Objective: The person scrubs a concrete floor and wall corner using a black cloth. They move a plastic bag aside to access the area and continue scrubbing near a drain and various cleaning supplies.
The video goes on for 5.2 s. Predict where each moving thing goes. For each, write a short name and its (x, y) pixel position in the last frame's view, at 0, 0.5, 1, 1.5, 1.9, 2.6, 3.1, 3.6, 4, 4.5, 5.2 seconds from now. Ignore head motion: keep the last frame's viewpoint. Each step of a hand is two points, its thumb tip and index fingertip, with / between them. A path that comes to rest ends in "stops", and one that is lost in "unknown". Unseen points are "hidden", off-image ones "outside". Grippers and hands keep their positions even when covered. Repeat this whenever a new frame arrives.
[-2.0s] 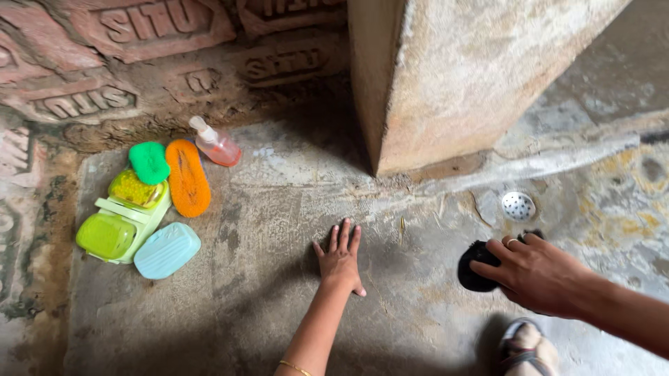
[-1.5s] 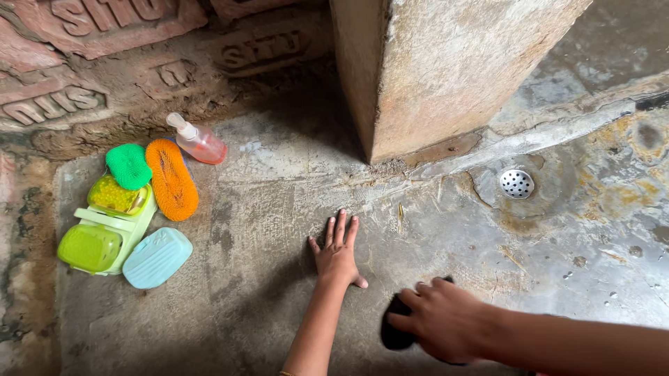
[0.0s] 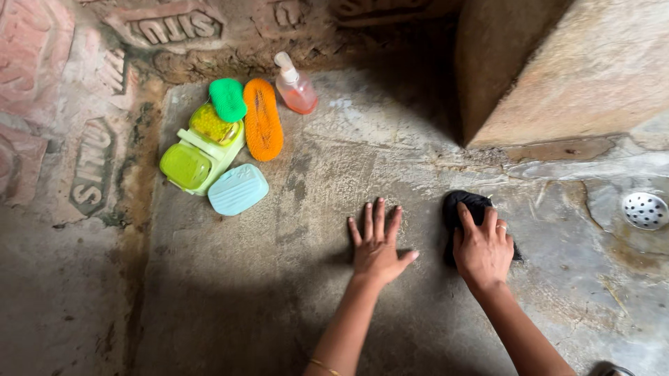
black cloth: (473, 225) (445, 221) (443, 235) (455, 233) (455, 226) (467, 232) (469, 247) (467, 249) (470, 249) (475, 240) (482, 214)
left hand: (416, 254)/(396, 206) (412, 248)/(394, 206) (406, 241)/(390, 204) (404, 242)/(392, 205) (406, 239)/(393, 204) (415, 233)/(404, 196) (411, 229)/(400, 190) (414, 229)/(403, 190) (412, 252)/(399, 195) (416, 270)/(405, 190) (419, 272)/(406, 190)
right hand: (459, 233)/(461, 206) (439, 231)/(438, 205) (444, 242)/(438, 216) (450, 245)/(447, 215) (450, 242)/(448, 213) (470, 249)/(457, 222) (479, 264)/(457, 234) (476, 267)/(454, 237) (478, 264)/(459, 237) (479, 259)/(465, 231) (483, 228)/(472, 205)

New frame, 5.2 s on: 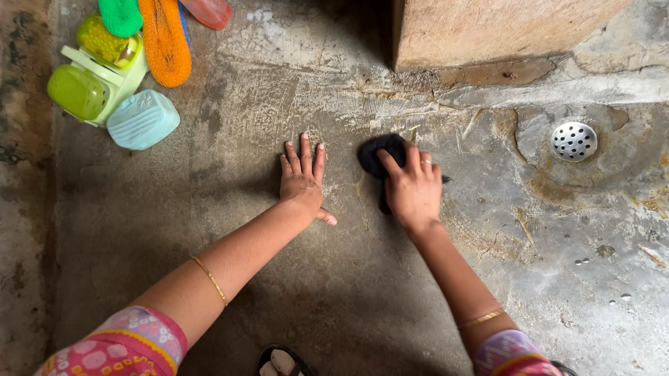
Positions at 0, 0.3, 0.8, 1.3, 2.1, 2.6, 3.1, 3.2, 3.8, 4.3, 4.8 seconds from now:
black cloth: (389, 163) (376, 180) (390, 166) (409, 167) (422, 176) (414, 165) (408, 172) (408, 186) (410, 175) (422, 170) (416, 176)
left hand: (335, 225)/(318, 144) (335, 225)/(317, 145) (336, 225)/(319, 144) (336, 225)/(321, 144) (338, 226)/(323, 146) (338, 225)/(320, 146) (341, 227)/(321, 149) (341, 228)/(322, 150) (341, 223)/(320, 149) (343, 221)/(328, 148) (323, 191)/(339, 144)
right hand: (391, 177)/(379, 154) (382, 197)/(368, 171) (393, 179)/(380, 157) (409, 187)/(398, 161) (421, 193)/(413, 165) (411, 185)/(403, 160) (409, 192)/(398, 168) (413, 202)/(400, 180) (412, 192)/(397, 171) (427, 188)/(412, 164) (414, 198)/(407, 173)

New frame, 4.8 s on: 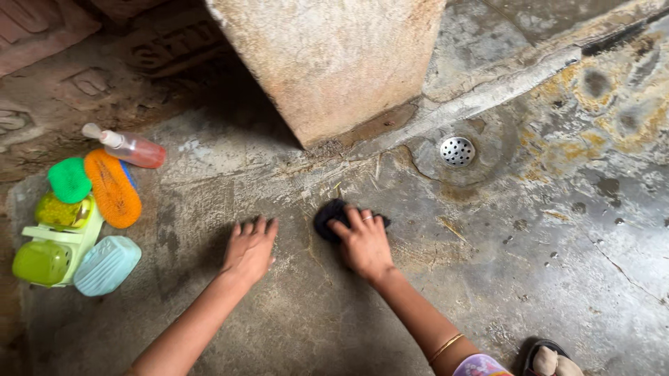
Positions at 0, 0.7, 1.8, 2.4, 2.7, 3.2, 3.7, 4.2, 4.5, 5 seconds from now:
black cloth: (341, 223) (325, 239) (302, 229) (285, 245) (266, 265) (278, 222) (231, 234) (238, 263) (215, 283) (195, 284)
left hand: (271, 262)/(274, 217) (277, 272)/(286, 215) (267, 268)/(263, 207) (248, 279)/(228, 220) (248, 283)/(225, 226) (254, 283)/(229, 228) (228, 301)/(220, 260) (207, 330)/(190, 289) (206, 331)/(188, 292) (168, 349)/(142, 333)
right hand: (345, 242)/(332, 223) (334, 248)/(318, 236) (312, 237)/(293, 224) (294, 250)/(273, 240) (276, 269)/(259, 259) (285, 226)/(265, 226) (237, 231)/(204, 240) (246, 265)/(215, 260) (228, 284)/(193, 285) (202, 289)/(171, 289)

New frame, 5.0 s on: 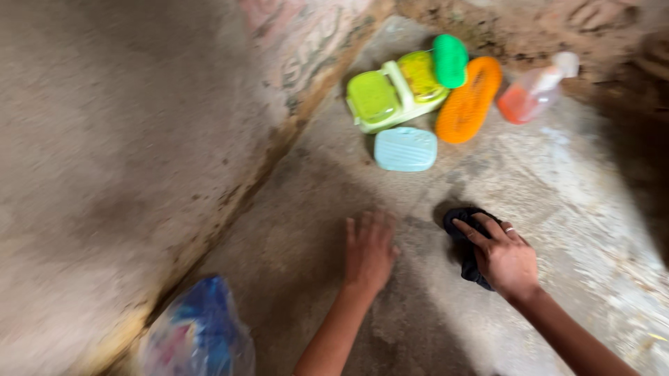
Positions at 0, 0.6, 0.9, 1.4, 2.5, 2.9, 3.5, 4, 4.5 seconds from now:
black cloth: (473, 240) (335, 251) (331, 252) (336, 252) (220, 304) (221, 301) (212, 285) (204, 285) (200, 289)
clear plastic bag with blue packet: (197, 334) outside outside outside outside stops
left hand: (392, 246)/(387, 215) (236, 328)/(221, 302) (230, 341)/(219, 310) (199, 357)/(189, 334) (182, 330)/(166, 319) (178, 336)/(162, 325) (175, 334)/(162, 322) (171, 337)/(159, 325) (171, 338)/(159, 326)
right hand: (471, 248)/(450, 219) (342, 256)/(315, 246) (338, 254)/(311, 246) (343, 258)/(314, 245) (220, 297)/(221, 259) (215, 322)/(184, 309) (207, 305)/(184, 298) (200, 307)/(181, 296) (200, 310)/(180, 301)

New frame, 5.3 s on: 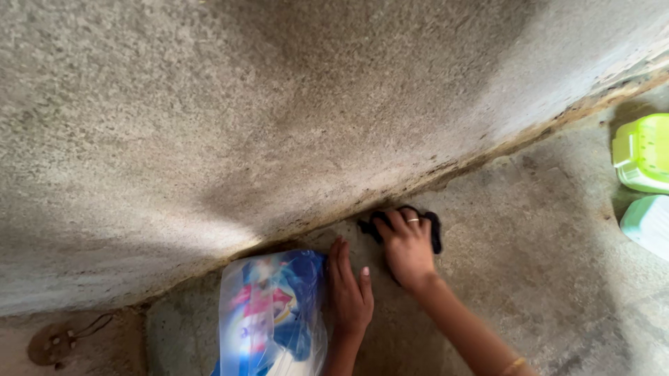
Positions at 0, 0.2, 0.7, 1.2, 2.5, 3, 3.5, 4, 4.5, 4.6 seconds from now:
black cloth: (405, 231) (392, 249) (397, 249) (414, 241) (405, 249) (423, 235) (435, 242) (441, 248) (445, 248) (428, 254)
left hand: (364, 267)/(345, 243) (360, 266)/(344, 242) (363, 266)/(347, 241) (366, 268)/(356, 253) (363, 275)/(348, 242) (359, 274)/(347, 242) (361, 276)/(354, 247) stops
right hand: (387, 250)/(372, 223) (376, 265)/(361, 243) (380, 260)/(367, 239) (397, 247)/(382, 224) (386, 261)/(411, 226) (397, 242)/(404, 212) (406, 243)/(414, 213) (411, 247)/(420, 214) (415, 245)/(428, 214) (405, 251)/(413, 219)

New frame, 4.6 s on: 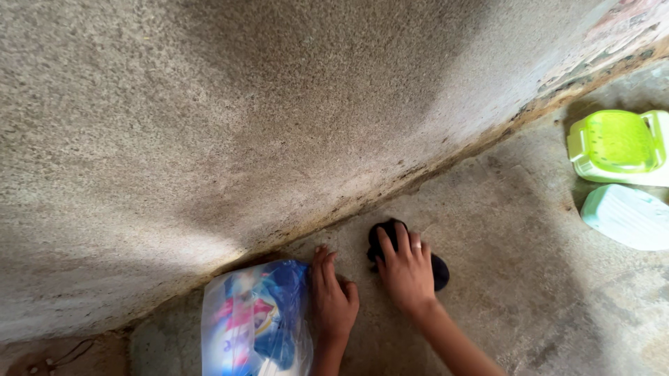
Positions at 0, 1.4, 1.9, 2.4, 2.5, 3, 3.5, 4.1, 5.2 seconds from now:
black cloth: (403, 254) (418, 250) (427, 239) (426, 230) (435, 220) (449, 212) (464, 223) (444, 258) (430, 245)
right hand: (381, 253)/(387, 221) (397, 244)/(402, 214) (408, 233)/(411, 201) (408, 226)/(412, 196) (418, 219)/(423, 190) (430, 215)/(444, 185) (445, 224)/(465, 197) (420, 250)/(434, 220) (407, 246)/(420, 216)

